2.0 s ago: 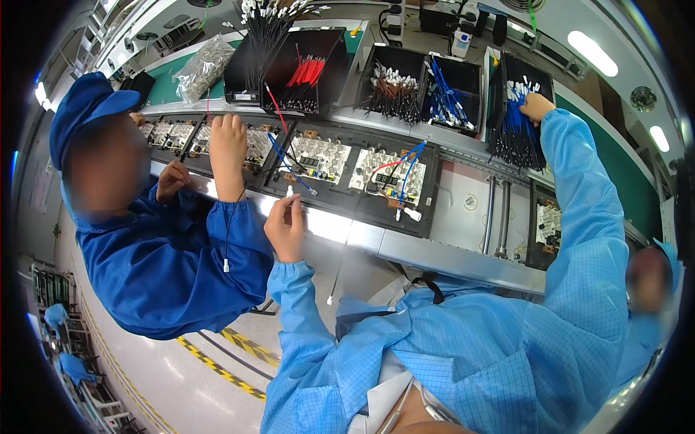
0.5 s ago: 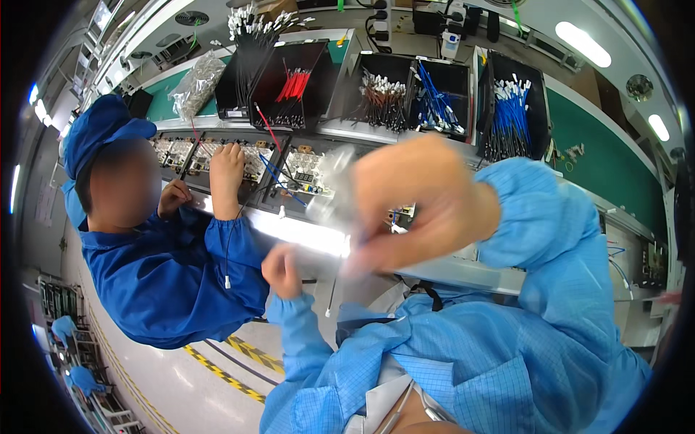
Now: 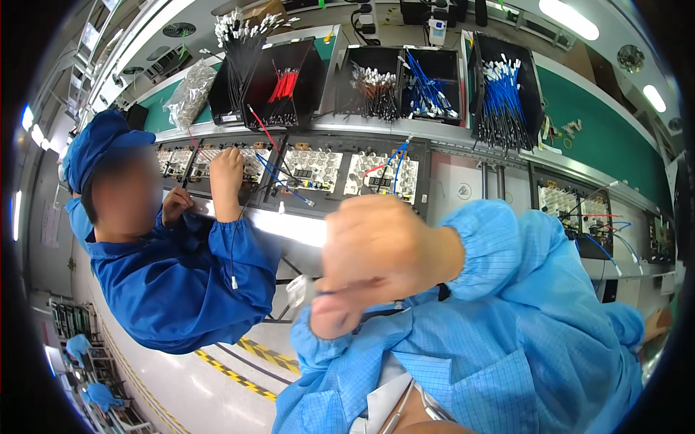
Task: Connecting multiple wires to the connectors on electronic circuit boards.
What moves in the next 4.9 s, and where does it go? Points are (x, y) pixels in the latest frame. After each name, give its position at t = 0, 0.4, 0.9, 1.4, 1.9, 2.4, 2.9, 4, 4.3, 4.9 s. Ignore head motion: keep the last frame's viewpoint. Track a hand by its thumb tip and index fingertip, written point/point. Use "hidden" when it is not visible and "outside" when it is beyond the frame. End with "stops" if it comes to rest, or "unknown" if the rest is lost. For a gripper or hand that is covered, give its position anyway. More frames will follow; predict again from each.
blue wire with white connector: (309, 291) (446, 231) (457, 194) (484, 211) (469, 128) (435, 177) (432, 171) (428, 181) (434, 188) (435, 210)
blue wire with white connector: (304, 285) (433, 235) (439, 208) (328, 247) (203, 302) (241, 278) (245, 276) (283, 217) (311, 217) (318, 214)
left hand: (361, 287)/(356, 273) (408, 292)/(415, 279) (431, 261)/(430, 250) (393, 242)/(390, 241) (262, 229)/(261, 226) (286, 213)/(287, 207) (289, 212)/(290, 207) (305, 182)/(305, 172) (306, 187)/(304, 179) (309, 187)/(310, 180)
right hand: (324, 306)/(347, 285) (404, 252)/(428, 225) (426, 245)/(434, 230) (432, 229)/(439, 221) (426, 146)/(425, 145) (403, 174)/(403, 169) (404, 173)/(404, 167) (399, 180)/(396, 169) (397, 187)/(395, 177) (411, 204)/(406, 184)

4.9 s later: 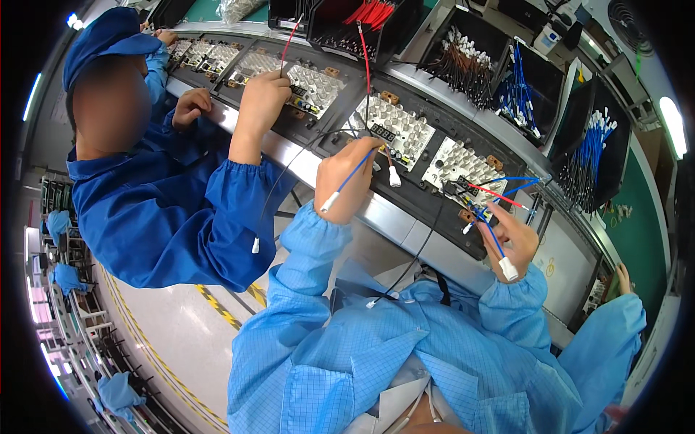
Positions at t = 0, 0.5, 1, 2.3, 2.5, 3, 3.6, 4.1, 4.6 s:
blue wire with white connector: (356, 170) (356, 165) (357, 164) (331, 161) stops
black tray with two circuit boards: (427, 155) (427, 155) (427, 155) (438, 158) (443, 161) (475, 172) (562, 234) (576, 248) (591, 276)
left hand: (375, 153)/(379, 145) (370, 148)/(375, 142) (373, 147)/(376, 143) (314, 224)/(320, 214) (285, 192)/(293, 187) (367, 160)/(360, 148) (471, 214)/(463, 203) (499, 242)/(500, 223) (506, 269)/(510, 248)
right hand: (479, 225)/(489, 205) (506, 237)/(511, 226) (503, 236)/(509, 225) (502, 225)/(495, 247) (507, 228)/(499, 249) (526, 235)/(519, 252) (582, 288)/(578, 294) (580, 308)/(571, 318) (566, 322)/(569, 314)

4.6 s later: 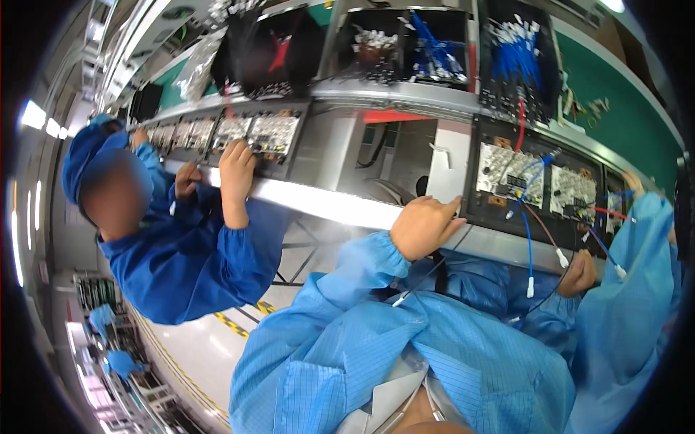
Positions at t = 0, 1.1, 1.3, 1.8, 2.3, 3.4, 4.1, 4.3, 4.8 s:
black tray with two circuit boards: (543, 187) (510, 205) stops
brown wire with white connector: hidden hidden hidden hidden hidden (272, 162) (254, 150) (254, 148) (251, 158)
brown wire with white connector: hidden hidden hidden hidden hidden (229, 244) (278, 217) (274, 218) (273, 221)
left hand: (459, 222)/(457, 200) (340, 191)/(344, 173) (336, 196)/(339, 176) (330, 206)/(335, 189) (328, 205)/(336, 190) (241, 232)/(245, 227) (291, 223)/(291, 218) stops
right hand: (580, 259)/(582, 250) (292, 81)/(311, 55) (316, 66)/(321, 59) (376, 70)/(386, 59) (377, 20)/(383, 16) (277, 184)/(275, 183) (261, 166)/(262, 165) stops

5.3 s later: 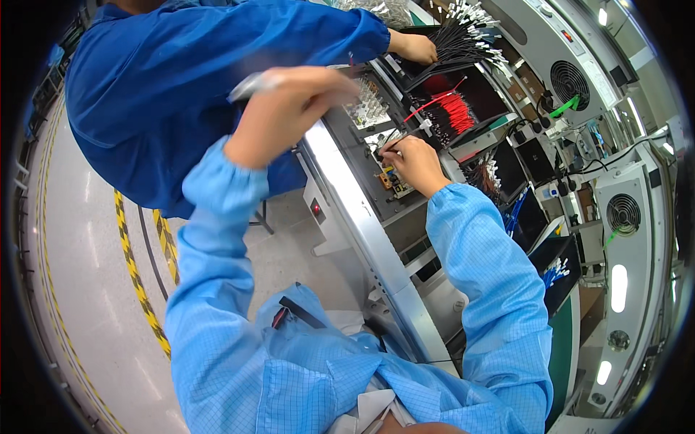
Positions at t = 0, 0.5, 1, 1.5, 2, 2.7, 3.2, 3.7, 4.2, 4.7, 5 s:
brown wire with white connector: (402, 139) (396, 145) (398, 144) (400, 145) (400, 145) (421, 157) stops
brown wire with white connector: (285, 80) (355, 76) (354, 72) (360, 76) (361, 74) hidden hidden hidden hidden hidden hidden
forked blue double wire: hidden hidden hidden hidden hidden hidden hidden (521, 184) (563, 180) (552, 194) (567, 183)
forked blue double wire: hidden hidden hidden hidden hidden hidden hidden hidden (543, 202) (530, 190) (534, 199)
left hand: (338, 102)/(352, 92) (350, 91)/(354, 87) (350, 91)/(353, 87) (350, 86)/(351, 85) (354, 85)/(352, 84) (316, 158)/(322, 134) (381, 286)/(408, 289) (414, 325)/(426, 329) (459, 356)/(462, 357) (468, 326)/(477, 330) (537, 246)/(552, 229)
right hand: (386, 155)/(385, 153) (392, 158)/(390, 157) (391, 160)/(389, 160) (392, 161)/(390, 161) (391, 163)/(388, 162) (508, 170)/(500, 160) (504, 205)/(512, 206) (517, 195)/(519, 197) (564, 182)/(566, 188) (574, 185)/(572, 189) (562, 185)/(559, 190)

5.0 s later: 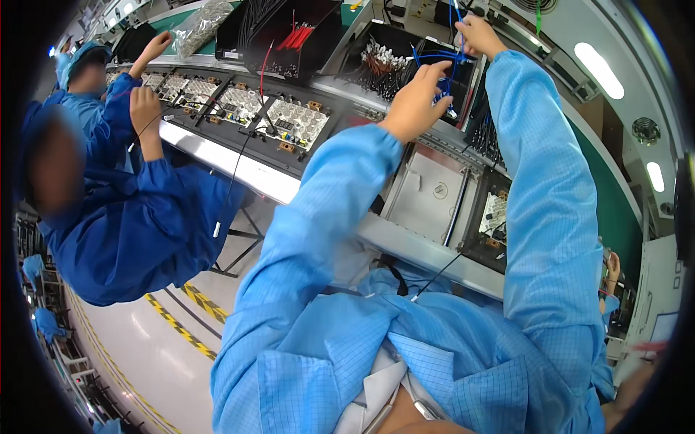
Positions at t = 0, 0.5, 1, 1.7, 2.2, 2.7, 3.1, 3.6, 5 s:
forked blue double wire: (456, 16) (481, 30) (525, 14) outside (319, 53) (292, 87) (295, 90) (292, 99) (304, 94)
forked blue double wire: (437, 58) (457, 46) (430, 86) (306, 271) (363, 263) (118, 293) (152, 164) (201, 122) (223, 105)
left hand: (449, 100)/(450, 70) (458, 39)/(457, 36) outside (293, 225)/(324, 231) (370, 293)/(388, 286) (177, 290)/(178, 273) (177, 147)/(183, 141) (213, 114)/(215, 109) (224, 108)/(226, 98)
right hand: (451, 22)/(456, 28) (483, 34)/(489, 46) (532, 22)/(530, 22) (407, 23)/(373, 24) (313, 105)/(316, 104) (284, 117)/(287, 116) (284, 119)/(289, 117) (285, 125)/(290, 125) (293, 121)/(298, 122)

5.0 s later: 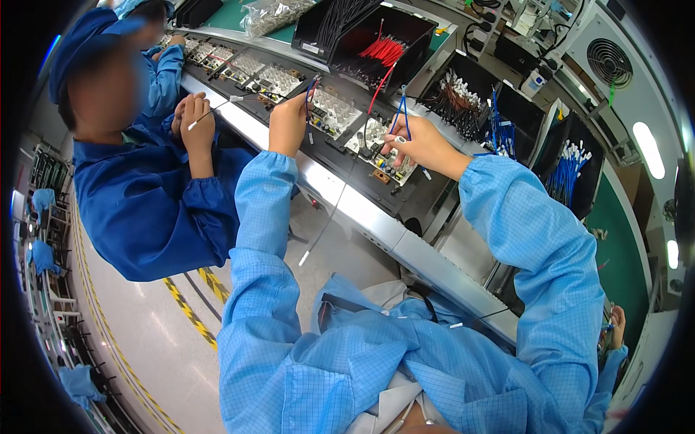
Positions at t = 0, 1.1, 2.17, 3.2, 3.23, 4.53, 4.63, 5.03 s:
forked blue double wire: (402, 114) (406, 116) (427, 184) stops
forked blue double wire: (311, 100) (318, 99) (332, 100) stops
left hand: (307, 102)/(311, 92) (312, 103)/(319, 93) (313, 140)/(315, 133) (300, 180)/(309, 171) (300, 181)/(309, 172) (298, 161)/(300, 145) (298, 160)/(300, 143) (292, 162)/(293, 144)
right hand: (388, 139)/(391, 141) (388, 145)/(390, 145) (448, 93)/(458, 91) (447, 103)/(455, 104) (448, 102)/(455, 104) (543, 99)/(543, 100) (552, 103)/(554, 105) (559, 163)/(565, 175)

